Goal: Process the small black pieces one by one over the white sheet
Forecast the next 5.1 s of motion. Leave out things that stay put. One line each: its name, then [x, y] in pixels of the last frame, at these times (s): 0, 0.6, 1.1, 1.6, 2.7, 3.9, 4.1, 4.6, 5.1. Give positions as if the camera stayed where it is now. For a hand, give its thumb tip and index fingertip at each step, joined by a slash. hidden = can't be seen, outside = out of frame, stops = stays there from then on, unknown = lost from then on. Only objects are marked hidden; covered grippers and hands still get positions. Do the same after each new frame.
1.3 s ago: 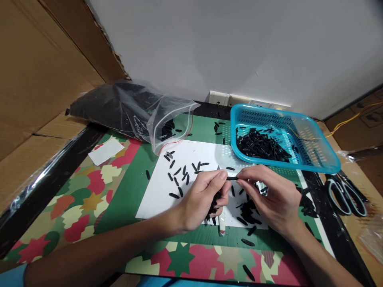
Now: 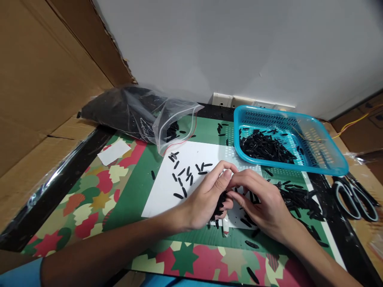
bunch of small black pieces: [220, 204] [219, 205] hidden hidden [215, 208] [209, 196] stops
small black piece: hidden [238, 179] [247, 194] [207, 185] hidden hidden hidden hidden hidden
small black piece: hidden hidden hidden hidden [240, 170] [236, 185] [233, 184] [232, 180] [234, 181]
left hand: [233, 169]/[237, 177] [234, 169]/[232, 189] [244, 194]/[230, 213] [253, 243]/[233, 249] [236, 175]/[222, 196] [228, 163]/[219, 183] stops
right hand: [231, 192]/[227, 192] [248, 177]/[248, 183] [241, 178]/[237, 180] [213, 188]/[208, 189] [248, 175]/[248, 180] [237, 189]/[238, 190] [235, 186]/[234, 184] [235, 184]/[235, 182] [236, 183]/[236, 179]

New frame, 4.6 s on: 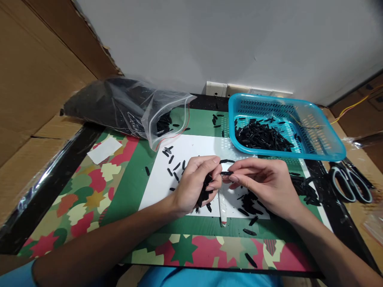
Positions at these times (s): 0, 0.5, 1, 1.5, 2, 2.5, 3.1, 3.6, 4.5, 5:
bunch of small black pieces: [205, 191] [204, 191] [203, 191] [204, 190] [204, 191] [203, 191] [204, 191] [206, 187] [209, 199] [208, 197]
small black piece: [226, 173] [228, 173] [231, 175] [231, 178] [233, 176] [235, 175] [234, 175] [234, 174] [231, 170] [229, 170]
left hand: [223, 156]/[214, 178] [221, 156]/[213, 178] [222, 156]/[214, 179] [223, 156]/[215, 178] [223, 156]/[213, 179] [224, 157]/[214, 178] [224, 156]/[214, 178] [225, 156]/[215, 177] [233, 165]/[220, 186] [228, 162]/[219, 186]
right hand: [230, 177]/[230, 174] [231, 176]/[231, 172] [231, 179]/[233, 174] [231, 182]/[234, 178] [232, 180]/[236, 175] [236, 178]/[237, 174] [236, 175]/[237, 175] [237, 174]/[238, 177] [234, 175]/[234, 168] [232, 174]/[232, 171]

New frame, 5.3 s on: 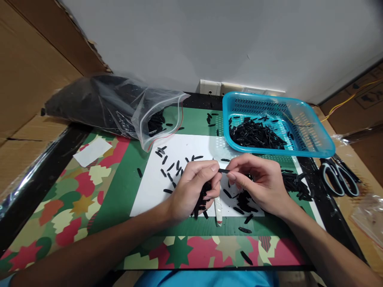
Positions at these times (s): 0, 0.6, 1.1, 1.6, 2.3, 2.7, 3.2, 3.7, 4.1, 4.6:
bunch of small black pieces: [202, 198] [202, 198] [202, 199] [206, 206] [203, 196] [204, 197] [204, 195] [201, 196] [201, 203] [201, 198]
small black piece: hidden hidden hidden hidden hidden hidden [218, 178] [223, 168] stops
left hand: [222, 163]/[212, 186] [223, 163]/[212, 187] [222, 163]/[212, 188] [229, 172]/[218, 200] [221, 162]/[218, 181] [218, 157]/[219, 178] [222, 158]/[217, 176] [219, 161]/[212, 182] [225, 165]/[215, 184] [220, 162]/[215, 181]
right hand: [226, 175]/[229, 175] [228, 172]/[228, 178] [228, 172]/[226, 174] [234, 169]/[233, 175] [225, 188]/[222, 187] [216, 194]/[208, 193] [226, 179]/[225, 183] [229, 170]/[227, 172] stops

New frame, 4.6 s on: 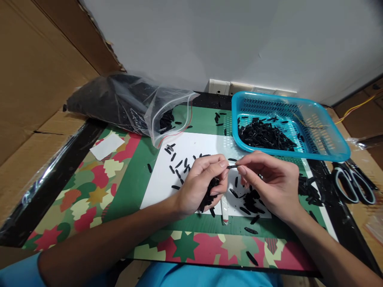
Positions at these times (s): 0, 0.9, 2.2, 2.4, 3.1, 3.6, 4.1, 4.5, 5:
bunch of small black pieces: [209, 194] [199, 175] [210, 191] [208, 190] [208, 192] [207, 190] [207, 189] [207, 189] [212, 241]
small black piece: hidden [213, 148] [232, 168] [231, 166] [233, 167] [231, 165] [235, 162] [220, 162] [207, 163]
left hand: [229, 160]/[223, 178] [212, 145]/[205, 160] [229, 161]/[221, 180] [227, 161]/[220, 181] [228, 163]/[221, 183] [226, 163]/[219, 180] [226, 162]/[219, 179] [228, 163]/[217, 180] [270, 226]/[234, 228]
right hand: [239, 168]/[236, 168] [220, 191]/[224, 195] [239, 183]/[232, 180] [241, 175]/[233, 169] [240, 165]/[240, 170] [239, 169]/[237, 167] [240, 168]/[237, 168] [235, 169]/[228, 168] [214, 167]/[213, 167]

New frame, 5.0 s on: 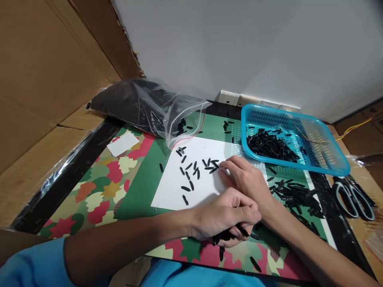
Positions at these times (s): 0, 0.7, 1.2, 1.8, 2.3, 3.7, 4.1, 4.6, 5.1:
bunch of small black pieces: [226, 235] [223, 231] [219, 204] [223, 194] [221, 193] [221, 194] [220, 193] [222, 198] [222, 198]
small black piece: hidden hidden [252, 178] [247, 177] [245, 177] [263, 174] hidden hidden hidden
small black piece: hidden hidden hidden hidden hidden hidden hidden [230, 186] [242, 173]
left hand: [281, 223]/[245, 226] [277, 220]/[242, 223] [257, 183]/[232, 191] [249, 175]/[233, 187] [242, 173]/[231, 186] [242, 173]/[231, 187] [240, 169]/[229, 183] [244, 169]/[230, 183] [242, 165]/[232, 183]
right hand: [223, 171]/[221, 171] [222, 165]/[221, 169] [267, 186]/[254, 180] [265, 190]/[247, 185] [252, 182]/[252, 181] [264, 179]/[264, 178] [289, 153]/[294, 146] [235, 189]/[233, 190] [248, 175]/[248, 181]

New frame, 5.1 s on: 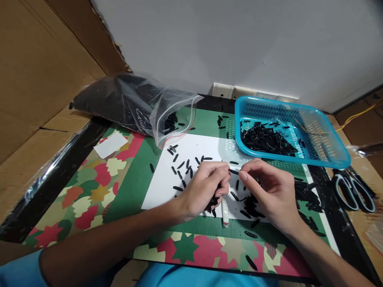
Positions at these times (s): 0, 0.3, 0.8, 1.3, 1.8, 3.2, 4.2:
left hand: [233, 164]/[223, 183] [232, 161]/[224, 184] [233, 164]/[221, 184] [232, 163]/[222, 185] [232, 164]/[222, 184] [234, 162]/[223, 184] [233, 161]/[232, 178]
right hand: [241, 174]/[241, 180] [238, 173]/[237, 180] [238, 172]/[237, 178] [238, 173]/[235, 177] [238, 174]/[234, 177] [240, 174]/[238, 176] [232, 193]/[224, 189]

